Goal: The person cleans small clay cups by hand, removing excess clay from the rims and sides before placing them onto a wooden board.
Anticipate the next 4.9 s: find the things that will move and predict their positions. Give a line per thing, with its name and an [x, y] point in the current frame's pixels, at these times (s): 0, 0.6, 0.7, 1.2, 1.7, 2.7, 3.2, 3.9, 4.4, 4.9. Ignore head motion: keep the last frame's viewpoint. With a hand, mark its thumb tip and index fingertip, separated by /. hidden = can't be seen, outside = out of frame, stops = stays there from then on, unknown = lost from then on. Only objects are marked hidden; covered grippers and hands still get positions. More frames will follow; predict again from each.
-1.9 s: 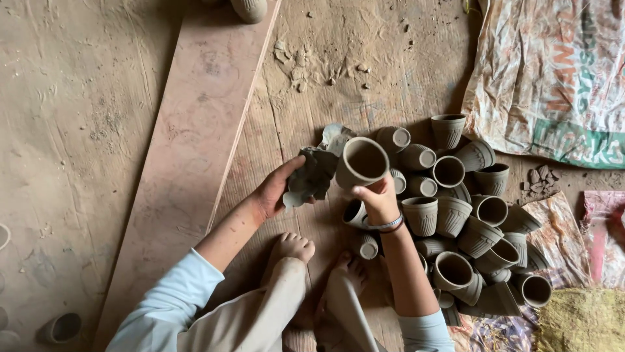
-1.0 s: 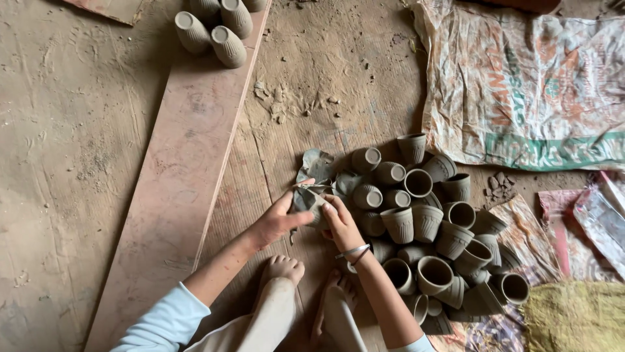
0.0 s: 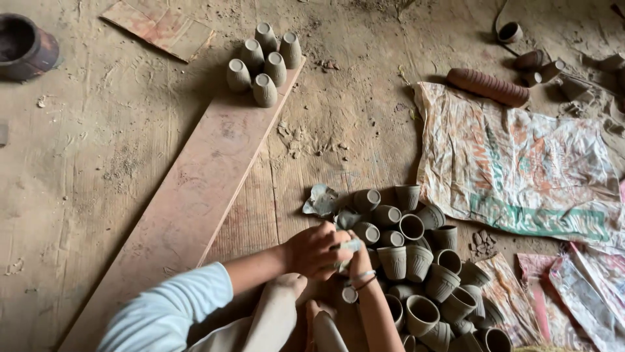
grey-green sanding scrap: [347, 248] [345, 253] [348, 259] [316, 264] [337, 247] [312, 245] [280, 219] stops
grey clay cup: [348, 256] [348, 257] [351, 264] [329, 264] [338, 252] [450, 221] [448, 228] stops
long wooden board: [190, 200] [190, 200] [190, 200] [190, 200] [190, 200] [190, 200] [174, 237] [174, 260] [186, 266] [165, 328]
left hand: [340, 264]/[350, 252] [340, 249]/[348, 236] [342, 253]/[352, 238] [324, 243]/[334, 251] [337, 247]/[344, 236] [308, 226]/[322, 241] [232, 238]/[216, 217] outside outside outside
right hand: [355, 236]/[342, 236] [350, 237]/[338, 242] [343, 249]/[333, 245] [335, 253]/[340, 253] [350, 240]/[343, 254] [474, 223]/[472, 234] [464, 231]/[474, 229] [355, 276]/[360, 262] [347, 262]/[355, 246] [327, 239]/[330, 226]

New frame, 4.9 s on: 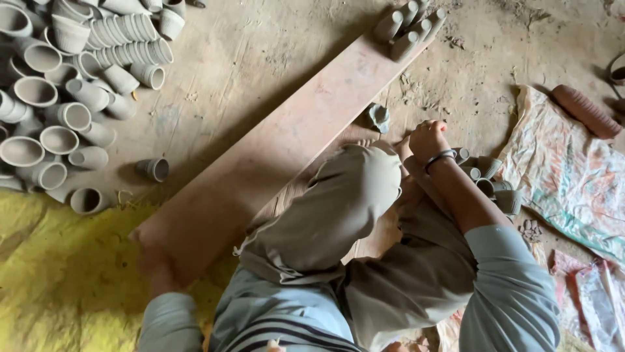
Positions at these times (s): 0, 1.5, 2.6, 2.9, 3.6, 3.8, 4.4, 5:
grey-green sanding scrap: [378, 117] [378, 117] [378, 117] [378, 117] [378, 117] [378, 117] [393, 108] [432, 165]
long wooden board: [278, 152] [329, 124] stops
grey clay cup: [404, 32] [404, 32] [318, 134] [368, 190] [467, 222] [508, 230] [459, 228] [419, 209]
grey clay cup: [410, 19] [410, 19] [326, 119] [368, 164] [395, 173] [372, 162] [383, 162] [383, 162]
left hand: [163, 234]/[147, 245] [245, 85]/[242, 70] [326, 146]/[338, 128] [378, 176]/[389, 169] [385, 189]/[394, 169] [373, 184]/[372, 163] [385, 111]/[384, 104] [428, 159]/[430, 165]
right hand: [419, 142]/[425, 133] [423, 191]/[438, 184] [419, 193]/[421, 199] [397, 182]/[399, 181] [493, 195]/[490, 189] [550, 205]/[518, 183] [502, 202]/[475, 192] [465, 192]/[449, 189]

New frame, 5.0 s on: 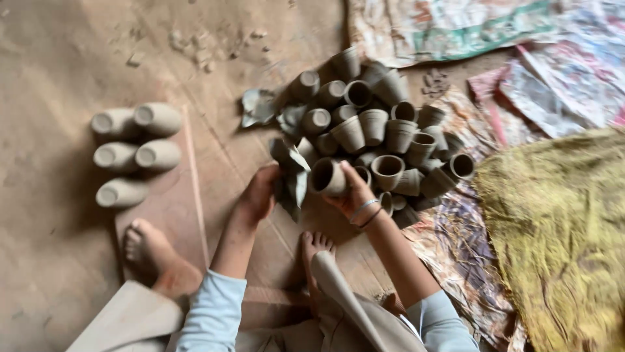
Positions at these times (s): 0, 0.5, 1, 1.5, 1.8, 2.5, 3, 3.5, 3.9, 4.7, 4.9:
grey-green sanding scrap: [291, 176] [280, 144] [325, 182] [326, 182] [325, 177] [317, 208] [308, 206] [321, 203] [320, 199] [329, 208] [335, 211]
grey clay cup: [328, 178] [332, 180] [338, 187] [343, 187] [338, 189] [336, 212] [317, 209] [320, 208] [316, 207] [335, 206] [335, 213]
left hand: [284, 167]/[291, 173] [282, 160]/[273, 158] [315, 194]/[313, 181] [298, 200]/[310, 185] [318, 215]/[313, 183] [328, 226]/[327, 199] [301, 185]/[318, 187] [314, 208]/[318, 188] [314, 201]/[320, 187] [322, 210]/[328, 192] [329, 215]/[337, 199]
right hand: [345, 163]/[331, 165] [348, 164]/[331, 169] [342, 166]/[327, 173] [344, 168]/[330, 176] [342, 169]/[330, 178] [320, 186]/[309, 196] [316, 193]/[320, 189] [334, 183]/[330, 189] [331, 189]/[326, 190] [339, 191]/[332, 197] [344, 191]/[333, 202]

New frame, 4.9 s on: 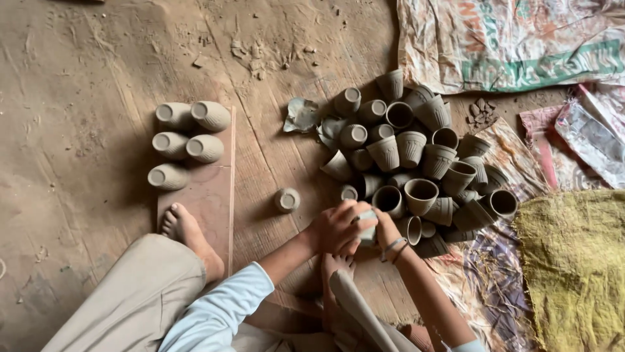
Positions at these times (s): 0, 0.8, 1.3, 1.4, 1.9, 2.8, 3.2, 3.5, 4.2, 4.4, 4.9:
grey-green sanding scrap: [365, 225] [316, 194] [294, 168] [282, 167] [286, 173] [334, 201] [353, 210] [350, 225] stops
grey clay cup: [369, 227] [491, 270] [468, 251] stops
grey clay cup: [286, 200] [286, 200] [286, 200] [286, 200] [291, 209] [349, 211] [359, 216] [352, 229] stops
left hand: [360, 229]/[370, 214] [309, 175]/[322, 172] [285, 158]/[294, 149] [273, 157]/[281, 148] [280, 157]/[292, 149] [326, 187]/[344, 181] [351, 215]/[356, 191] [352, 247]/[361, 221] [351, 242]/[359, 218] stops
right hand: [376, 206]/[364, 215] [508, 298]/[480, 280] [453, 268]/[440, 269] [421, 258]/[413, 270] [295, 217]/[288, 200] [365, 199]/[351, 200] [361, 197]/[346, 202] [353, 208]/[339, 215] [355, 205]/[341, 220] [356, 205]/[344, 224] [356, 207]/[344, 225]

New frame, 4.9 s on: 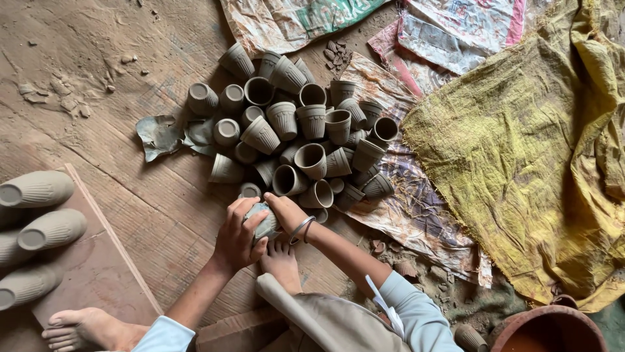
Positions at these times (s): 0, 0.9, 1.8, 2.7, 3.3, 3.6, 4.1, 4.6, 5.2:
grey-green sanding scrap: [258, 221] [248, 215] [259, 216] [232, 213] [241, 218] [245, 217] [264, 228] [263, 231] [252, 219]
grey clay cup: [267, 221] [258, 217] [269, 218] [251, 215] [257, 220] [258, 219] [267, 229] [263, 232] [256, 217]
left hand: [270, 235]/[264, 209] [234, 203]/[248, 193] [257, 224]/[256, 198] [215, 206]/[234, 191] [231, 221]/[240, 198] [240, 225]/[244, 199] [271, 247]/[269, 220] [269, 245]/[267, 221] [235, 200]/[255, 191]
right hand: [268, 194]/[266, 216] [261, 199]/[265, 205] [277, 184]/[255, 205] [270, 205]/[253, 212] [268, 213]/[255, 212] [273, 206]/[259, 210] [273, 195]/[264, 215] [269, 204]/[268, 216] [257, 205]/[259, 196]

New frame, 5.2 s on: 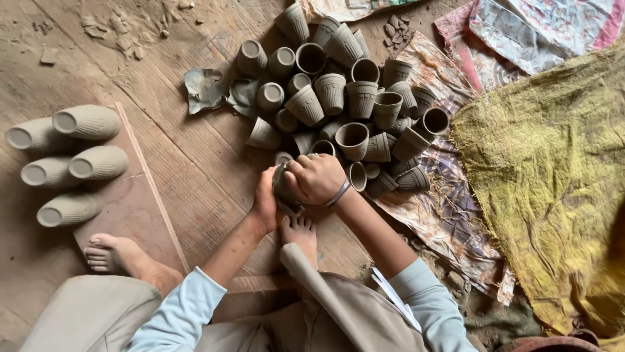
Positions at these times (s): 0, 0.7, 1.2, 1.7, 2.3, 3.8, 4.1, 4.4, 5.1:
grey-green sanding scrap: [281, 190] [289, 185] [284, 185] [171, 152] [74, 229] [228, 208] [186, 211] [210, 194] [269, 182]
grey clay cup: [290, 186] [294, 180] [472, 154] [438, 149] [374, 214] stops
grey clay cup: [84, 206] [84, 206] [84, 206] [84, 206] [59, 254] [262, 196] [319, 160] [333, 152] [300, 170]
grey clay cup: [57, 213] [57, 213] [57, 213] [57, 213] [45, 252] [237, 203] [188, 198] [197, 201] [192, 203]
left hand: [268, 168]/[288, 162] [292, 180]/[302, 166] [271, 163]/[299, 163] [142, 134]/[160, 121] [60, 227]/[39, 232] [231, 203]/[235, 186] [187, 199]/[185, 188] [214, 197]/[206, 184] [255, 162]/[277, 148]
right hand: [289, 176]/[292, 168] [307, 164]/[309, 161] [489, 158]/[493, 161] [439, 151]/[470, 145] [399, 139]/[435, 120] [273, 202]/[273, 163] [332, 160]/[329, 119] [361, 144]/[334, 126] [327, 154]/[311, 150]

